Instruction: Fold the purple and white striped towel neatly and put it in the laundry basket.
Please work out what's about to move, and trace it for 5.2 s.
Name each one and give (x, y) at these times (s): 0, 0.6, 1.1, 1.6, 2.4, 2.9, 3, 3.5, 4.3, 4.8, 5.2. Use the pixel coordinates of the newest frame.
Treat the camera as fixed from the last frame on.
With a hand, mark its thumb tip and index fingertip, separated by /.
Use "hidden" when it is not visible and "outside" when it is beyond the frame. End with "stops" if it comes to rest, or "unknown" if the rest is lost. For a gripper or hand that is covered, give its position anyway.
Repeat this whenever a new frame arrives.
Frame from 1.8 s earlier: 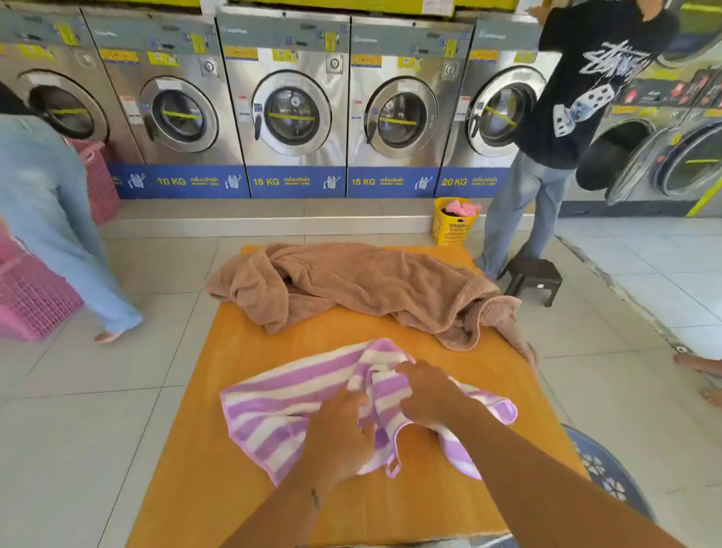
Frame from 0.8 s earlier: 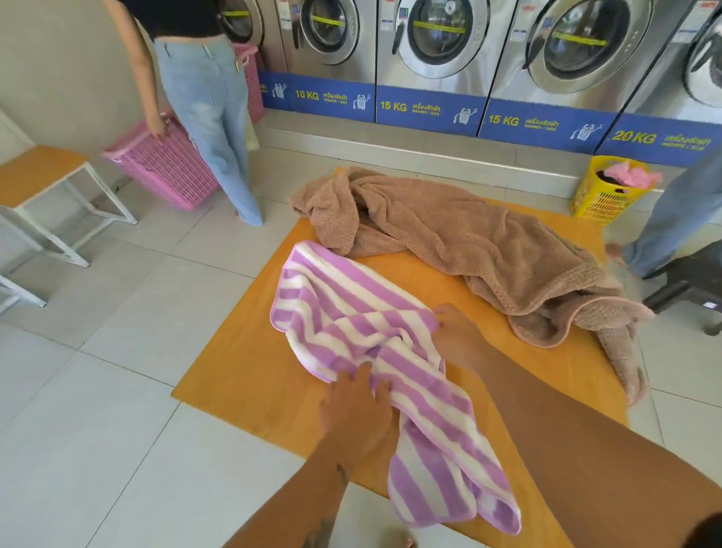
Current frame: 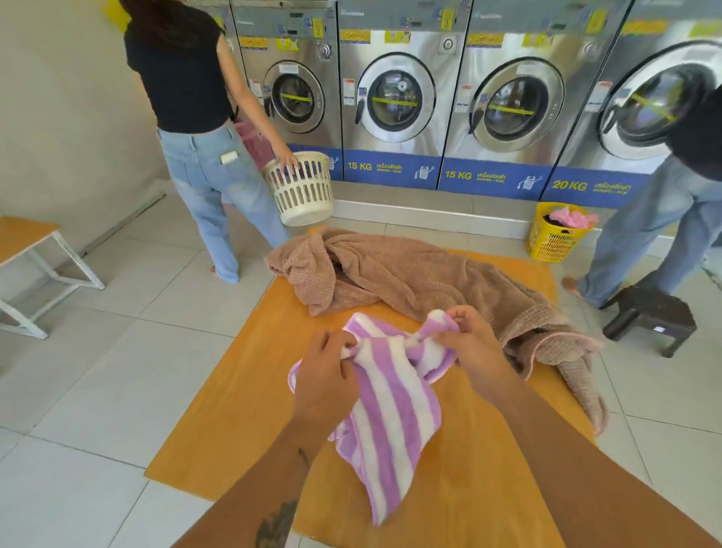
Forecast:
purple and white striped towel: (384, 390) (391, 345) (388, 289) (380, 351) (379, 431) (378, 310) (375, 316) (358, 418) (373, 389) stops
left hand: (341, 359)/(354, 347) (299, 301)/(314, 283) (294, 225)/(311, 218) (284, 369)/(294, 361) (295, 450)/(303, 441) (280, 263)/(292, 257) (273, 278)/(280, 272) (270, 435)/(268, 440) (299, 330)/(307, 328) (352, 378)/(346, 359) (344, 381)/(361, 370)
right hand: (434, 341)/(438, 323) (471, 289)/(463, 284) (505, 238)/(488, 218) (477, 372)/(456, 355) (479, 488)/(471, 503) (529, 278)/(506, 278) (523, 295)/(508, 291) (460, 493)/(448, 489) (471, 372)/(472, 374) (434, 383)/(419, 364) (424, 427)/(422, 404)

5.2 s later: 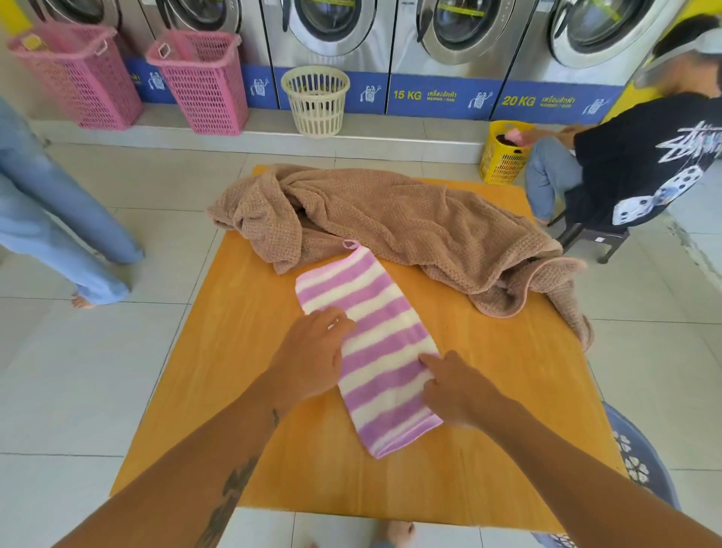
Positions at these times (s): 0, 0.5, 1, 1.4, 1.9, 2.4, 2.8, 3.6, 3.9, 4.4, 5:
purple and white striped towel: (370, 345) (346, 378) (348, 402) (340, 400) (350, 355) (353, 362) (347, 411) (696, 523) outside (599, 490) (557, 478)
left hand: (334, 346)/(350, 331) (284, 491)/(315, 452) (294, 458)/(314, 443) (304, 390)/(294, 341) (320, 338)/(320, 315) (328, 359)/(326, 325) (320, 413)/(325, 368) (623, 469)/(652, 439) outside (574, 480)/(580, 457) (539, 470)/(538, 458)
right hand: (429, 379)/(420, 354) (379, 492)/(361, 440) (388, 484)/(377, 443) (398, 387)/(385, 371) (382, 329)/(378, 306) (379, 366)/(380, 325) (378, 422)/(382, 365) outside/(719, 496) outside (631, 510)/(616, 477) (577, 496)/(570, 473)

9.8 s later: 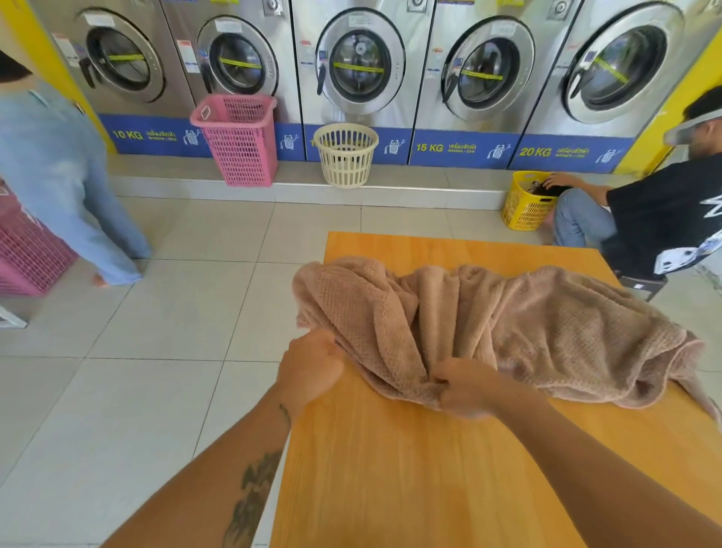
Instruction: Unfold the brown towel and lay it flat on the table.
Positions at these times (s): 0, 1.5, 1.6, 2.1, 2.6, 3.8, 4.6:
brown towel: (491, 330) (478, 331) (478, 343) (449, 361) (406, 322) (443, 356) (518, 354)
left hand: (331, 354)/(341, 347) (332, 304)/(332, 282) (331, 333)/(334, 310) (324, 324)/(329, 312) (298, 225)/(280, 195) (260, 381)/(267, 370) (355, 372)/(362, 363)
right hand: (447, 394)/(444, 399) (395, 315)/(383, 290) (401, 341)/(384, 318) (390, 315)/(375, 312) (382, 242)/(373, 239) (380, 374)/(373, 367) (543, 456)/(519, 396)

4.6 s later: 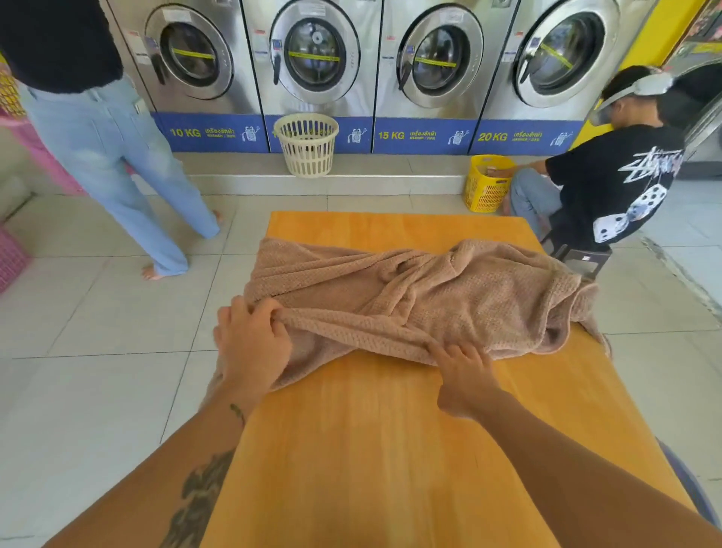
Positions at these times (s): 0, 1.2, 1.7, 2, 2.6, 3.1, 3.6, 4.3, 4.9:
brown towel: (417, 299) (433, 332) (447, 364) (435, 402) (434, 387) (487, 386) (556, 383) (557, 397) (537, 401)
left hand: (272, 325)/(278, 317) (361, 403)/(367, 356) (416, 418)/(421, 395) (404, 493)/(395, 524) (403, 461)/(407, 484) (548, 420)/(549, 420) (592, 447)/(584, 415) (661, 510)/(649, 506) (595, 386)/(604, 386)
right hand: (449, 391)/(432, 343) (516, 389)/(494, 374) (551, 399)/(543, 408) (527, 457)/(523, 449) (571, 464)/(567, 433) (628, 428)/(612, 406) (721, 379)/(713, 380) outside (668, 418)/(639, 385)

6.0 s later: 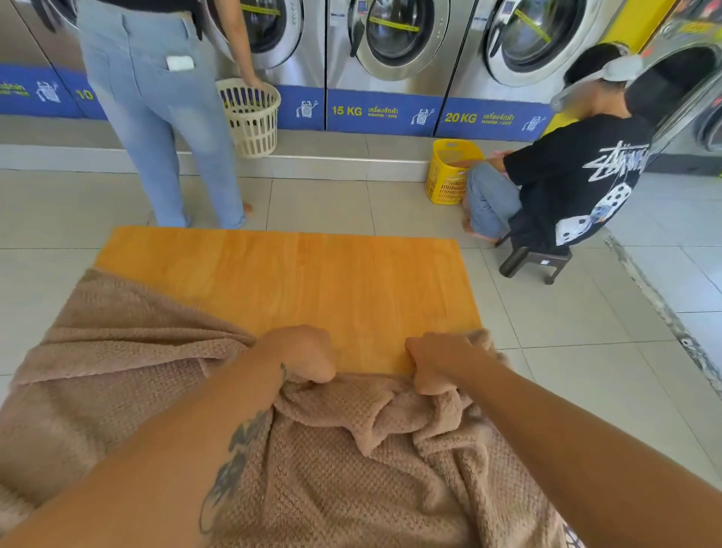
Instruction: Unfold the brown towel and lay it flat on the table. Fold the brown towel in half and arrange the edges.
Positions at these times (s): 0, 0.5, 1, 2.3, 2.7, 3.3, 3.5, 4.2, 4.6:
brown towel: (293, 435) (317, 379) (305, 384) outside outside outside outside outside (141, 506)
left hand: (312, 371)/(312, 374) (323, 284)/(317, 264) (324, 322)/(321, 290) outside outside outside outside outside (36, 381)/(62, 334)
right hand: (425, 375)/(418, 362) (439, 297)/(458, 270) (397, 341)/(412, 295) outside outside outside outside outside outside/(15, 447)

